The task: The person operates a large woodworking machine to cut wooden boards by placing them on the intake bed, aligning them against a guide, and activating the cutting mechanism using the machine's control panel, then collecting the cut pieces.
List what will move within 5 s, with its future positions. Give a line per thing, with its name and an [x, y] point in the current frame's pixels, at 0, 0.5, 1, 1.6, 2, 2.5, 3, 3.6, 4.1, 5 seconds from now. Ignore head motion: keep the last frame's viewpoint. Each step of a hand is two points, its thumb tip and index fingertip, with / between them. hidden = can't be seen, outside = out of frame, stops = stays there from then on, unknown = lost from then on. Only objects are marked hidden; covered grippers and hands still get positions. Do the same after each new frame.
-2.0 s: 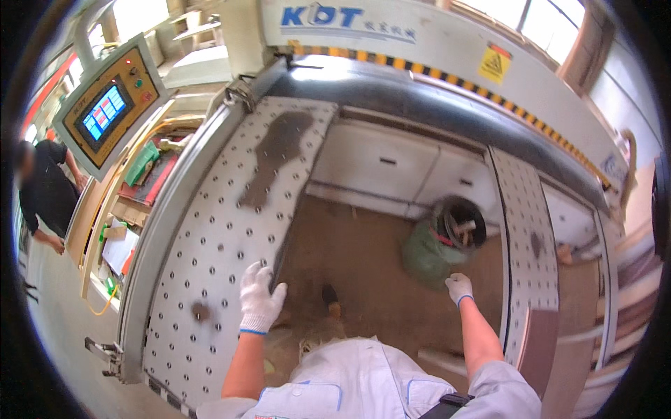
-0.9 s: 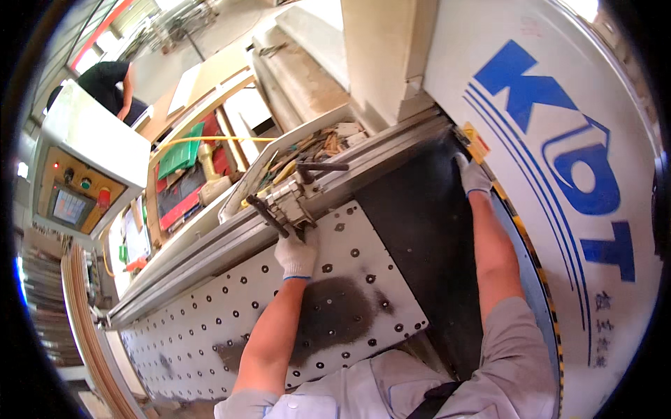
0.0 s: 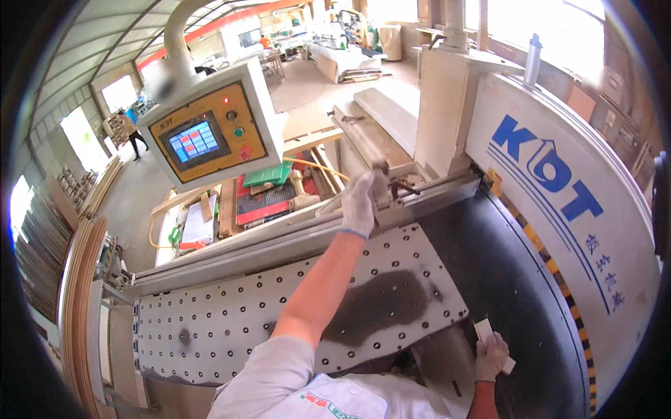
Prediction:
small pale wood offcut: [495, 347] outside hidden hidden hidden hidden hidden hidden hidden hidden
aluminium extension rail with end stop: [124, 281] [124, 281] [124, 281] [124, 281] [124, 281] [124, 281] [130, 294] [127, 304] stops
left hand: [370, 180]/[378, 179] [347, 377]/[350, 377] outside outside [152, 416]/[154, 416] [128, 347]/[132, 347] [136, 286]/[146, 287] [118, 300]/[124, 302] [125, 308]/[131, 307] [108, 304]/[111, 302]
right hand: [480, 341]/[490, 334] outside outside outside/[274, 412] [190, 373]/[192, 359] [171, 330]/[175, 317] [132, 301]/[137, 290] [106, 318]/[107, 305] [134, 309]/[141, 307] [133, 303]/[137, 304]

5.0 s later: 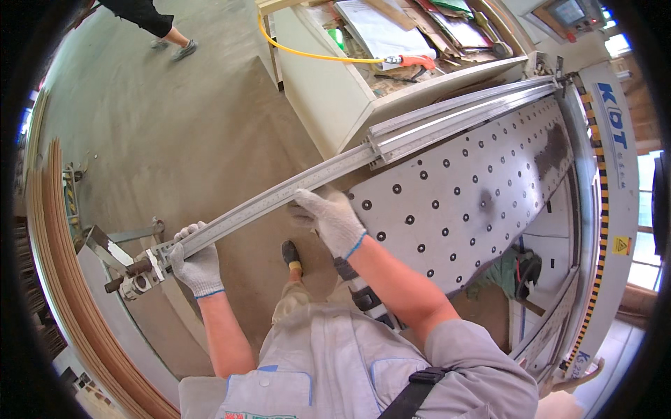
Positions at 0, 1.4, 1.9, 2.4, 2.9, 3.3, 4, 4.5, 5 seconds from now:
aluminium extension rail with end stop: [239, 216] [246, 208] [244, 207] [244, 207] [246, 205] [249, 213] [265, 215] [263, 222] [195, 244]
left hand: [177, 247]/[177, 236] [175, 247]/[176, 233] [175, 248]/[175, 233] [177, 246]/[176, 232] [185, 241]/[185, 227] [320, 175]/[327, 167] [370, 175]/[381, 160] [368, 164]/[374, 162] [295, 217]/[284, 210]
right hand: [299, 191]/[296, 188] [315, 173]/[310, 171] [317, 172]/[311, 171] [317, 172]/[310, 171] [317, 172]/[312, 168] [315, 192]/[307, 182] [306, 202]/[300, 190] [304, 205]/[298, 194] [324, 177]/[308, 177]

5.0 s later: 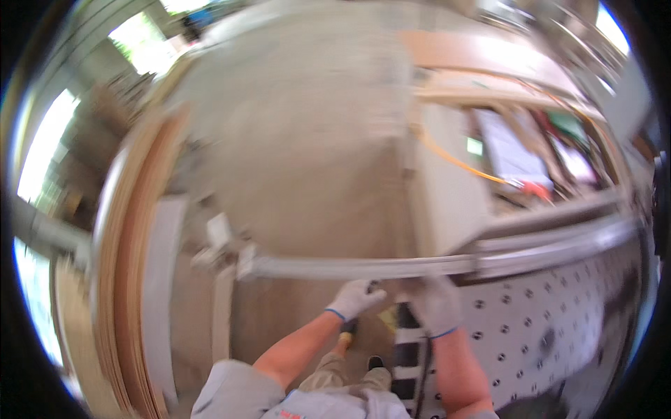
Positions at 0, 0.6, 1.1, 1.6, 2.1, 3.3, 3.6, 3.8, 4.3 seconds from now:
long reddish-brown board: [113, 194] [113, 194] [113, 194] [113, 194] [100, 325] [134, 350] [149, 353] [158, 347] [213, 355]
left hand: [383, 294]/[376, 284] outside outside outside [129, 400]/[136, 398] [183, 411]/[188, 412] [168, 376]/[179, 372] [158, 347]/[168, 338] [213, 378]/[217, 366]
right hand: [429, 270]/[415, 265] [423, 240]/[421, 244] [259, 387]/[266, 383] [207, 387]/[209, 385] [166, 399]/[170, 396] outside outside outside outside/[371, 417]

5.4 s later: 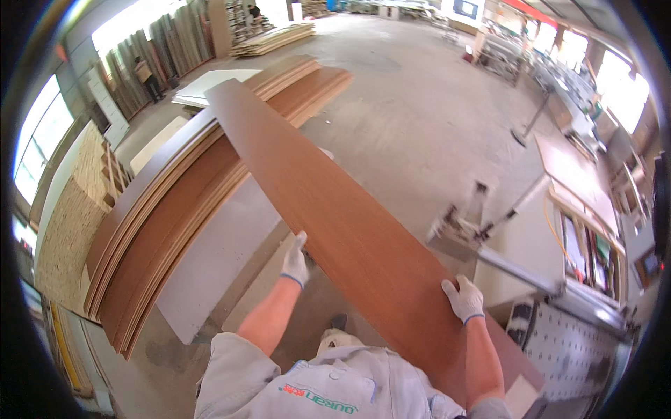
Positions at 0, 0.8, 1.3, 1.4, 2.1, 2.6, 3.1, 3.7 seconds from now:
long reddish-brown board: [346, 236] [319, 230] [432, 334] [442, 342] [501, 366] [492, 344] [509, 336] [511, 334]
left hand: [304, 234]/[311, 230] [324, 278]/[329, 275] [266, 243]/[275, 242] [279, 251]/[288, 249] [369, 335]/[373, 329] [406, 346]/[406, 340] [359, 305]/[357, 303] [439, 343]/[431, 355]
right hand: [446, 283]/[458, 279] [425, 273]/[432, 285] [467, 302]/[474, 316] [475, 310]/[480, 324] [515, 397]/[528, 403] [555, 368]/[563, 379] [551, 362]/[557, 376] [560, 361]/[566, 371]

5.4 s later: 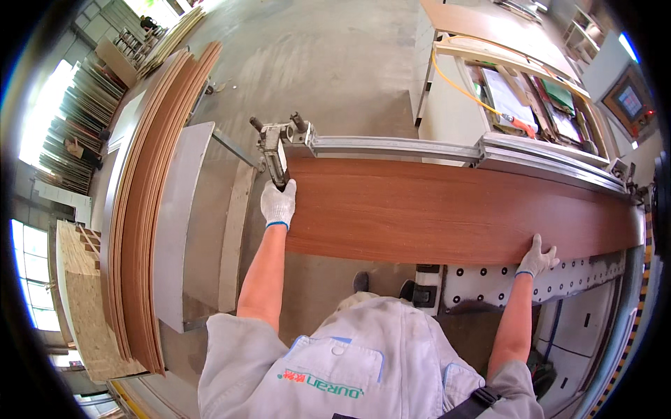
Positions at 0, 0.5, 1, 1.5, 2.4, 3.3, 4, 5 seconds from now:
long reddish-brown board: [451, 213] [463, 213] [561, 212] [562, 212] [476, 210] [586, 214] [591, 208] [619, 225]
left hand: [292, 181]/[282, 185] [289, 243]/[264, 248] [359, 222]/[358, 216] [367, 232]/[372, 223] [353, 243]/[359, 240] [383, 206]/[364, 205] [451, 209]/[426, 206] [570, 345]/[576, 338]
right hand: [537, 234]/[554, 246] [542, 243]/[549, 249] [554, 235]/[567, 249] [550, 235]/[559, 247] [552, 233]/[566, 245] [572, 245]/[588, 244] [572, 245]/[587, 241] outside

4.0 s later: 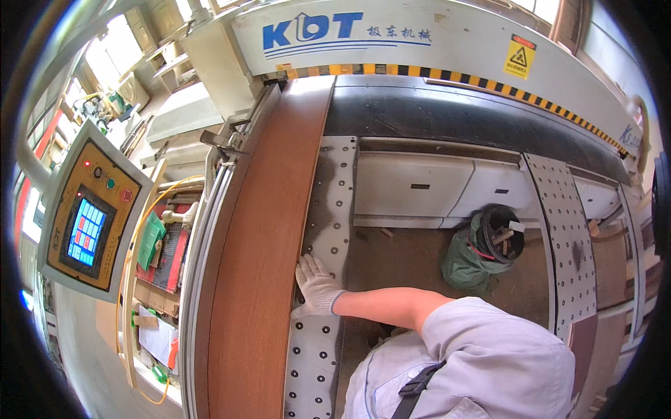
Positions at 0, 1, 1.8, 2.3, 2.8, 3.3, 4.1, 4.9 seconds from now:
long reddish-brown board: [257, 257] [284, 190] [284, 190] [284, 190] [269, 215] [261, 213] [261, 252] [260, 253]
short dark brown board: [583, 351] [571, 361] [533, 179] [403, 130] [354, 121] [353, 112] [356, 110] [357, 120]
left hand: outside [455, 266]/[449, 248] [529, 205]/[523, 209] [376, 163]/[361, 160] [299, 243]/[267, 232] [294, 239]/[263, 226] [146, 189]/[117, 200] [310, 248]/[271, 238]
right hand: [294, 313]/[301, 264] [577, 381]/[576, 395] [543, 219]/[552, 223] [440, 167]/[445, 155] [372, 158]/[373, 137] [370, 140]/[370, 121] [375, 139]/[373, 120] [378, 143]/[376, 123]

